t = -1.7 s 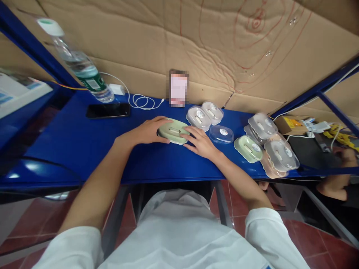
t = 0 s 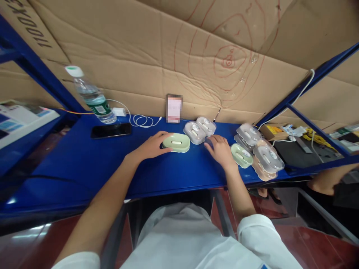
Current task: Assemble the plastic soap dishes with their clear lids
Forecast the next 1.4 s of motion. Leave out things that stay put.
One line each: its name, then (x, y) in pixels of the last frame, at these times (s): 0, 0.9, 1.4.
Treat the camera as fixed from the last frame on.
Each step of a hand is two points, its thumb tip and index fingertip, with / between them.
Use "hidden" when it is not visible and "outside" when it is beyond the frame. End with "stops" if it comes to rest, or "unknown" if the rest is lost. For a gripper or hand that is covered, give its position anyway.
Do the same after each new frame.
clear lid with sticker: (215, 143) (178, 144) (179, 141)
right hand: (203, 146)/(203, 140) (182, 155)/(176, 142) (190, 137)/(188, 132)

